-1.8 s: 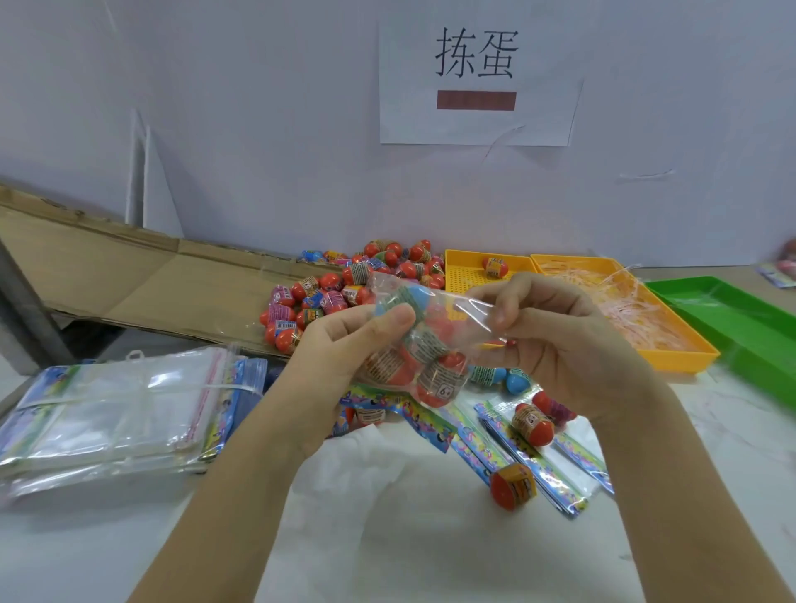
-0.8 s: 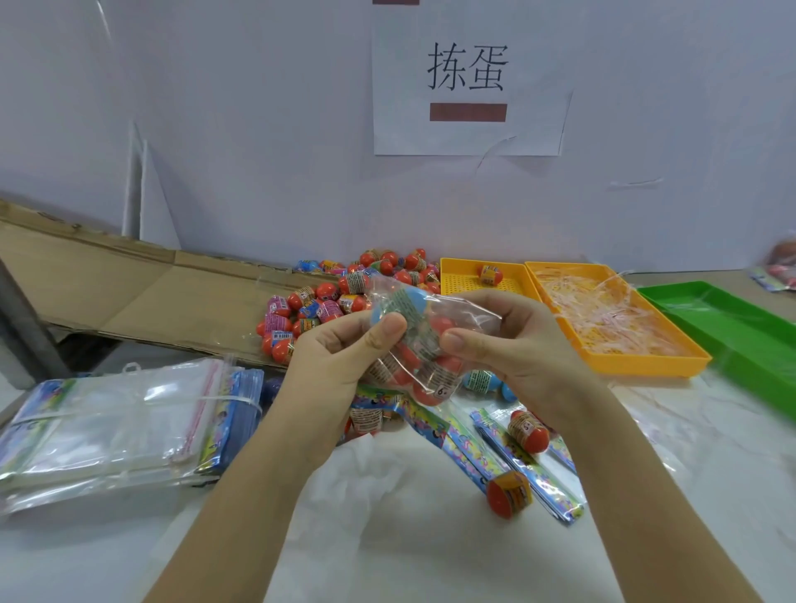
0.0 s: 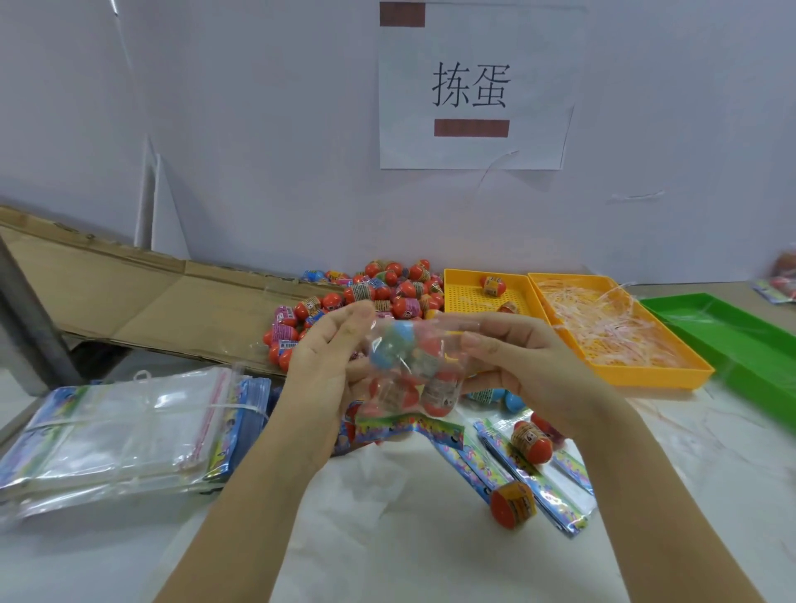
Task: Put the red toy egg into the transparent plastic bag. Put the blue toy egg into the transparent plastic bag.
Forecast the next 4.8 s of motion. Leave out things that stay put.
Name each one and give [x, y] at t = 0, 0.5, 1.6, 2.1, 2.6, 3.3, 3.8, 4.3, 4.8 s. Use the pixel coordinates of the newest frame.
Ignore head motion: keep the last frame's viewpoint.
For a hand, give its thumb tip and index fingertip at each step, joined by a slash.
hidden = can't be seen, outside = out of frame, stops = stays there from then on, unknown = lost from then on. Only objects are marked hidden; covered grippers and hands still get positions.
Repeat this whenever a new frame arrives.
clear bag filled with toy eggs: [410, 373] [385, 372] hidden hidden hidden hidden hidden hidden hidden
transparent plastic bag with colorful header: [576, 464] [576, 464] [576, 464] [576, 464] [576, 464] [647, 405] [441, 351] [411, 359] [734, 264]
left hand: [375, 314]/[384, 311] [336, 296]/[347, 320] unknown

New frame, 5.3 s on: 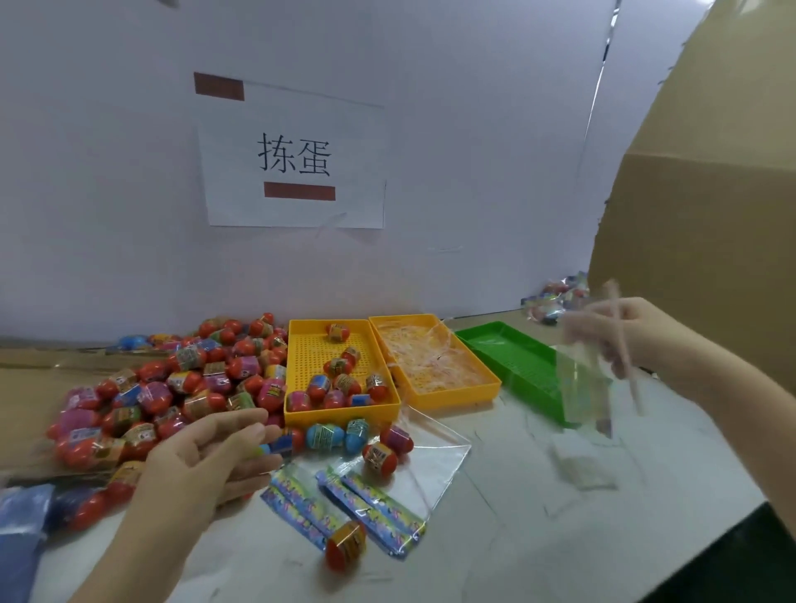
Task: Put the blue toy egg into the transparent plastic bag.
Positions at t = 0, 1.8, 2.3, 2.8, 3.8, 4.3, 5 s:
transparent plastic bag with colorful header: [591, 367] [186, 443] [161, 397] [145, 374] [210, 432] [205, 430] [202, 420]
red toy egg with orange label: [345, 546] [234, 358] [251, 390] [237, 395] [240, 375] [220, 406] [195, 433]
left hand: [266, 430]/[269, 418] [217, 406]/[217, 380] [187, 398]/[168, 371] [186, 406]/[183, 359] [241, 425]/[231, 400] [240, 420]/[239, 387] [198, 406]/[205, 397]
right hand: [566, 321]/[565, 342] [210, 365]/[214, 339] [235, 379]/[219, 381] [245, 381]/[216, 388] [250, 373]/[251, 353] [231, 395]/[226, 374] [213, 418]/[246, 341]

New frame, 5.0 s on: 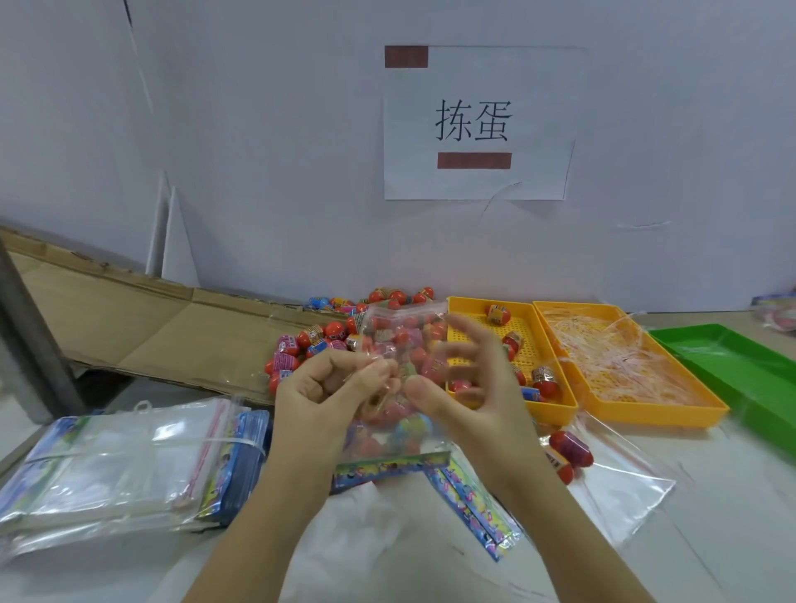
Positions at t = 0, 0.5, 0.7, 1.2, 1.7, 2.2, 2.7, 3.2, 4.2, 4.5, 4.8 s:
transparent plastic bag with colorful header: [398, 392] [386, 375] [353, 364] [361, 358] [417, 395] [426, 400] [423, 408] [416, 422] [426, 419] stops
red toy egg with orange label: [377, 397] [373, 402] [348, 386] [354, 384] [396, 414] [399, 413] [395, 420] [401, 454] [418, 462] [411, 464] [409, 461]
red toy egg with gray-green label: hidden hidden [399, 454] [419, 419] [467, 331] [466, 344] [436, 348] [421, 363] [432, 351] [438, 370] [434, 382]
left hand: [388, 374]/[390, 365] [393, 382]/[394, 360] [348, 360]/[355, 353] [358, 358]/[348, 330] [445, 422]/[425, 354] [440, 420]/[434, 356] [441, 420]/[439, 366] [433, 384]/[439, 362] [449, 427]/[415, 323] [448, 421]/[422, 326] [434, 406]/[436, 341]
right hand: [403, 390]/[431, 314] [390, 403]/[390, 347] [460, 344]/[466, 322] [413, 420]/[417, 408] [466, 343]/[488, 311] [469, 339]/[474, 305] [448, 347]/[452, 318] [441, 361]/[427, 331] [445, 349]/[448, 321] [459, 358]/[443, 340] [456, 367]/[435, 361]

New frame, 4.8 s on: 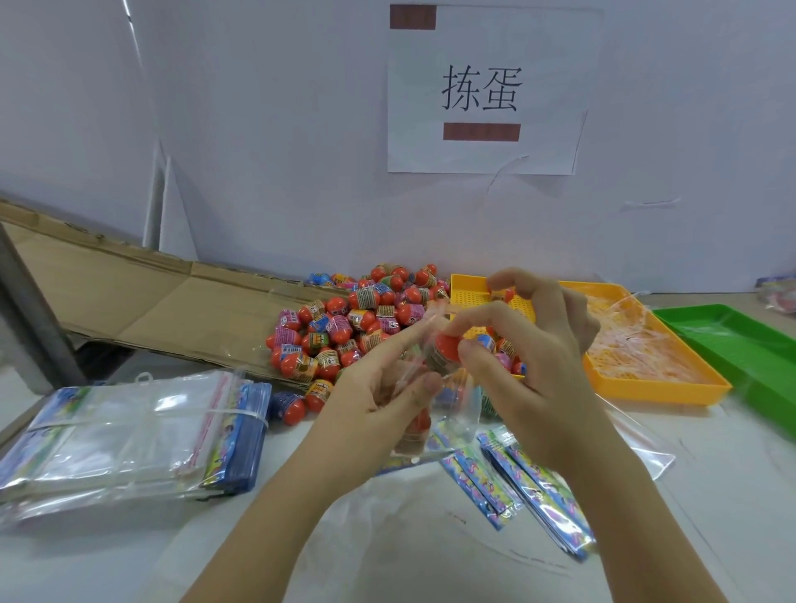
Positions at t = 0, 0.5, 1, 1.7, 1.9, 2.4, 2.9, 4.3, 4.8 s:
transparent plastic bag with colorful header: [433, 395] [434, 410] [427, 405] [434, 381] [430, 380] [435, 378] [418, 393] [423, 347] [382, 342]
red toy egg with orange label: [414, 431] [420, 442] [407, 436] [409, 411] [408, 411] [407, 405] [403, 433] [404, 372] [363, 365]
red toy egg with gray-green label: [444, 349] [446, 365] [428, 356] [459, 324] [455, 323] [464, 322] [448, 323] [450, 367] [411, 361]
left hand: [440, 378]/[443, 314] [450, 383]/[456, 315] [408, 343]/[418, 287] [390, 369]/[436, 321] [392, 360]/[420, 337] [439, 376]/[437, 382] [419, 356]/[430, 351] [457, 403]/[437, 344] [421, 378]/[415, 344]
right hand: [464, 338]/[442, 333] [467, 357]/[442, 352] [430, 350]/[427, 328] [472, 315]/[463, 302] [469, 314]/[459, 304] [475, 309]/[461, 307] [469, 312]/[448, 304] [446, 340]/[436, 333] [456, 314]/[469, 281]

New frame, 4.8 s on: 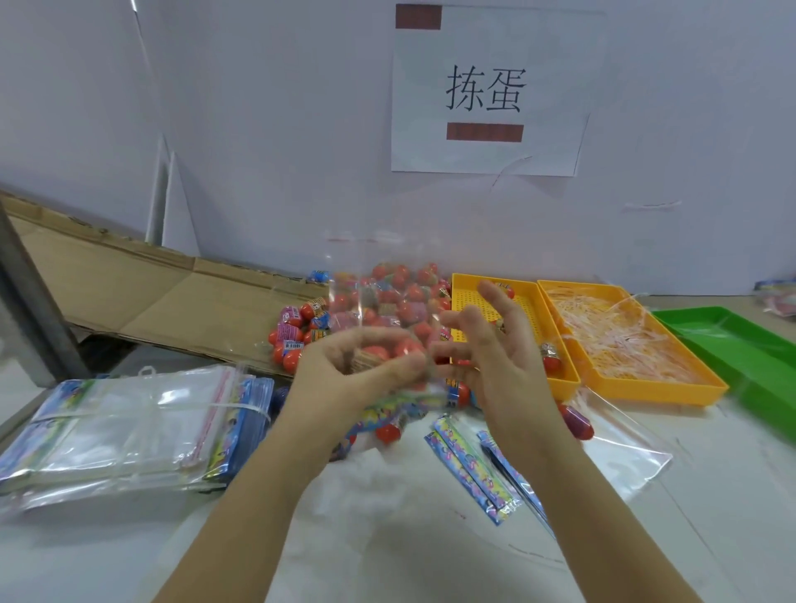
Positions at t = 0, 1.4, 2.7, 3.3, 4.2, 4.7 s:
transparent plastic bag with colorful header: [386, 338] [432, 364] [385, 359] [401, 355] [432, 368] [419, 367]
red toy egg with orange label: [367, 361] [413, 396] [369, 379] [384, 395] [409, 422] [406, 409]
red toy egg with gray-green label: [414, 357] [448, 392] [408, 362] [421, 385] [446, 412] [448, 398]
red toy egg with green label: hidden [466, 305] [370, 346] [381, 360] [407, 378] [397, 362]
red toy egg with blue label: hidden hidden [466, 398] [505, 290] [461, 372] [440, 358]
left hand: [424, 374]/[418, 341] [477, 412]/[453, 319] [358, 320]/[379, 318] [428, 351]/[404, 313] [445, 383]/[445, 332] [430, 360]/[430, 304]
right hand: [459, 311]/[472, 279] [482, 302]/[475, 282] [458, 370]/[441, 353] [519, 299]/[513, 255] [472, 343]/[432, 334] [439, 343]/[434, 332]

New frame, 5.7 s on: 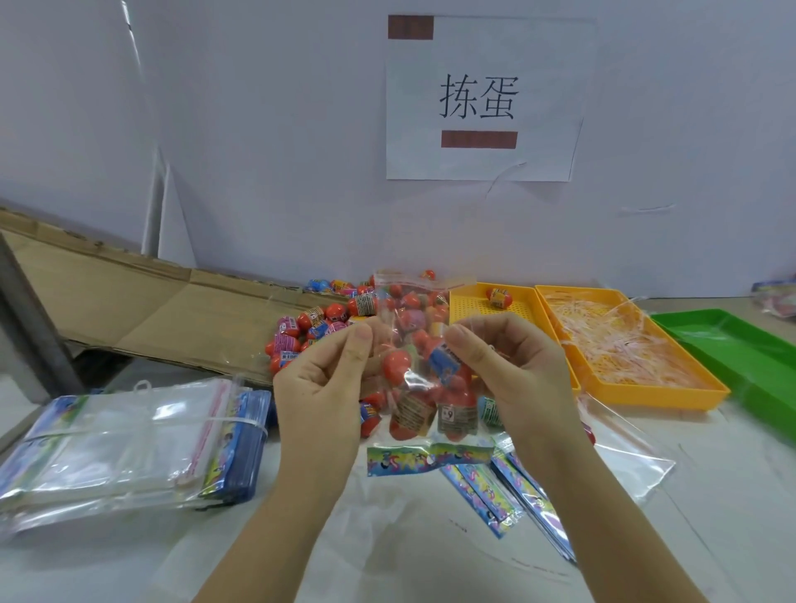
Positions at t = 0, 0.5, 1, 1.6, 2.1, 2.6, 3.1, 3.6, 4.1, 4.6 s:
transparent plastic bag with colorful header: [425, 375] [419, 384] [420, 389] [425, 387] [425, 426] [430, 441] [430, 444] [391, 406] [380, 409] [375, 404]
red toy egg with orange label: [412, 415] [408, 425] [411, 430] [417, 428] [404, 468] [404, 480] [405, 483] [374, 445] [362, 445] [355, 439]
red toy egg with gray-green label: [456, 415] [453, 418] [457, 420] [461, 417] [435, 461] [431, 474] [438, 487] [420, 444] [406, 447] [399, 439]
red toy egg with green label: [397, 369] [392, 379] [397, 379] [399, 380] [422, 426] [428, 441] [422, 445] [376, 398] [370, 398] [363, 393]
red toy egg with blue label: [442, 361] [436, 362] [439, 366] [445, 362] [449, 397] [453, 431] [454, 436] [418, 387] [410, 392] [400, 385]
thin adhesive backing strip: [423, 279] [407, 287] [409, 287] [412, 285] [424, 354] [434, 365] [432, 367] [480, 324] [495, 360] [565, 370]
left hand: [368, 327]/[387, 318] [364, 327]/[387, 327] [366, 326]/[375, 331] [377, 334]/[383, 333] [428, 361]/[431, 354] [437, 380]/[441, 369] [404, 365]/[416, 377] [350, 335]/[356, 343] [351, 337]/[357, 343] [347, 333]/[351, 333]
right hand: [448, 338]/[449, 337] [448, 339]/[442, 339] [451, 332]/[442, 336] [461, 330]/[451, 333] [434, 343]/[426, 321] [447, 345]/[440, 339] [450, 342]/[451, 351] [520, 319]/[517, 326] [515, 368]/[514, 376] [590, 380]/[595, 387]

